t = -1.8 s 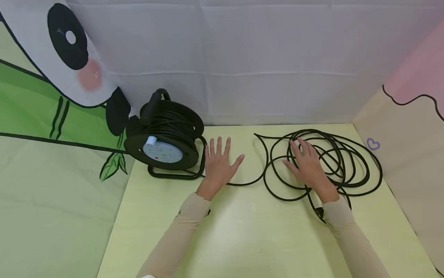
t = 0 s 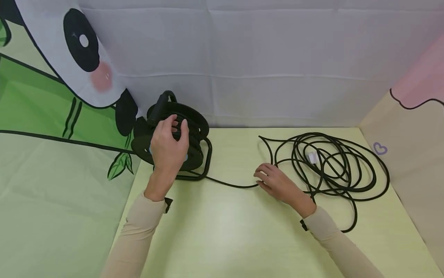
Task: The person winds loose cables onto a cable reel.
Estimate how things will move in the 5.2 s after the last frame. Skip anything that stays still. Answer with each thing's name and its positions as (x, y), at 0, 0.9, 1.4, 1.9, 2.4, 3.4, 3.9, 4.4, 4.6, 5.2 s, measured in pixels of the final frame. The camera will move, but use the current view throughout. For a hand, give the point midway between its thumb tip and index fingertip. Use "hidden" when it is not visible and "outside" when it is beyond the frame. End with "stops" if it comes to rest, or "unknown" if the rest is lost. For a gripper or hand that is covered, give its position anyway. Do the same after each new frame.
black cable reel: (177, 139) (177, 139) (175, 138) (175, 139) (177, 142) (183, 151) (188, 156) (191, 160) stops
left hand: (176, 119) (150, 109) (154, 106) (156, 108) (158, 112) (165, 124) (170, 130) (174, 133) (176, 133) (176, 138)
right hand: (249, 180) (246, 186) (249, 187) (251, 189) (255, 187) (262, 185) (265, 185) stops

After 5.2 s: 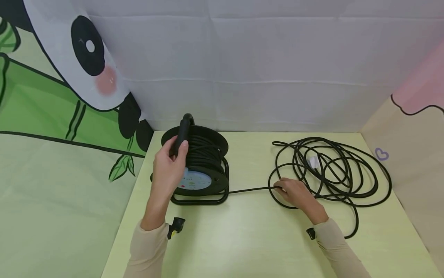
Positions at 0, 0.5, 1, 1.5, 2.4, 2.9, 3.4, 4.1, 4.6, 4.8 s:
left hand: (177, 139) (172, 155) (179, 172) (184, 172) (175, 175) (170, 175) (169, 177) (181, 174) (204, 178) (208, 180)
right hand: (268, 189) (269, 190) (269, 190) (277, 190) (290, 189) (294, 189) (295, 189) (286, 191) (274, 191) (273, 189)

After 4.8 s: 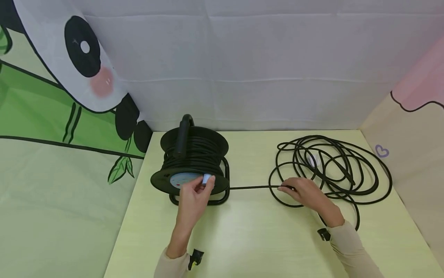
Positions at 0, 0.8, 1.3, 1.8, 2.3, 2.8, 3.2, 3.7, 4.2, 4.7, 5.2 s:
left hand: (208, 182) (222, 191) (215, 195) (205, 197) (193, 197) (181, 196) (169, 193) (166, 191) (158, 188) (155, 182) (163, 176)
right hand: (274, 189) (275, 188) (277, 184) (284, 178) (294, 170) (296, 168) (290, 171) (292, 178) (287, 176) (289, 178) (286, 181)

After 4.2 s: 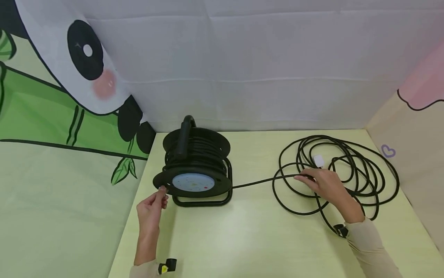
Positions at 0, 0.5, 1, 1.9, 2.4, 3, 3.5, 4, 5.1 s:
left hand: (160, 189) (157, 183) (165, 178) (191, 178) (202, 179) (217, 184) (227, 187) (224, 194) (188, 200)
right hand: (291, 178) (292, 180) (289, 182) (283, 190) (282, 194) (283, 191) (281, 188) (287, 187) (299, 175)

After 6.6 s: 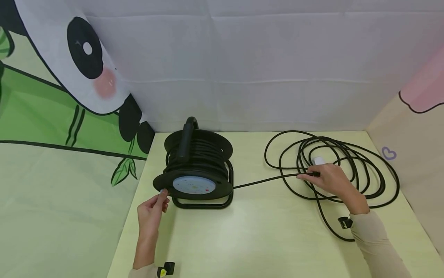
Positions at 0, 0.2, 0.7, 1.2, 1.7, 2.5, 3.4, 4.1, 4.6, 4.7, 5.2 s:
left hand: (162, 194) (161, 192) (160, 185) (166, 181) (178, 177) (207, 183) (228, 194) (215, 201) (201, 202) (198, 202) (184, 200)
right hand: (296, 177) (298, 176) (298, 175) (293, 179) (285, 183) (273, 182) (297, 165) (315, 157) (317, 155) (317, 155) (316, 158)

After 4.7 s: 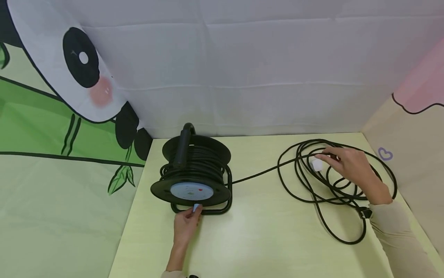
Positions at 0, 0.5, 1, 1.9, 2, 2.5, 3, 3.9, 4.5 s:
left hand: (195, 208) (181, 206) (164, 201) (159, 189) (160, 188) (174, 185) (188, 187) (218, 191) (225, 200)
right hand: (313, 158) (312, 161) (308, 165) (308, 171) (308, 172) (298, 175) (290, 177) (278, 175) (292, 163)

